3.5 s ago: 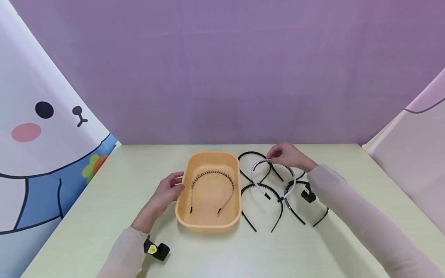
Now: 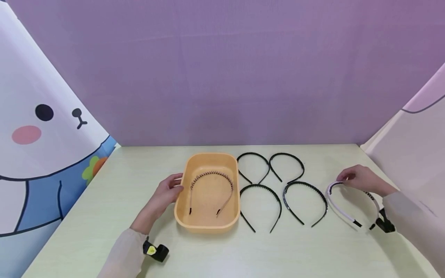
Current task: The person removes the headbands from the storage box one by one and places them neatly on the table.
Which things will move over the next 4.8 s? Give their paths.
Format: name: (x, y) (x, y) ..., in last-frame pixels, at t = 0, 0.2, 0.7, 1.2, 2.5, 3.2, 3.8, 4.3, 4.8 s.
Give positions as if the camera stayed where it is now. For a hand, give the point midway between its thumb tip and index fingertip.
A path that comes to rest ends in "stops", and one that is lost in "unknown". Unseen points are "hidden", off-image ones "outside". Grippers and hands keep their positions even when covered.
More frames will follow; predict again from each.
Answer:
right hand: (339, 183) (341, 183) (339, 185) (339, 185) (326, 177) (307, 175) (293, 175) (280, 172) (270, 170)

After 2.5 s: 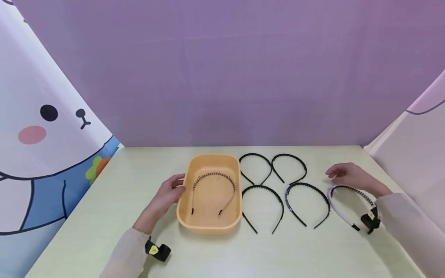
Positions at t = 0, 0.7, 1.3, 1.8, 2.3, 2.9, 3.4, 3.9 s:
right hand: (329, 178) (310, 177) (296, 176) (283, 173) (273, 171) (261, 171) (253, 170) (243, 169)

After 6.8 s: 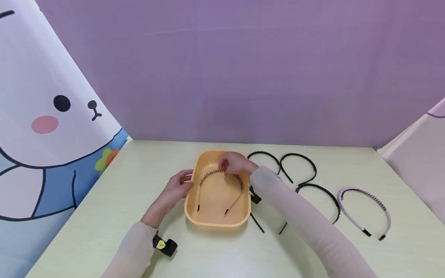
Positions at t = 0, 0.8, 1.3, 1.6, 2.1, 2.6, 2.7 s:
right hand: (222, 172) (225, 175) (224, 175) (223, 175) (224, 168) (227, 164) (228, 163)

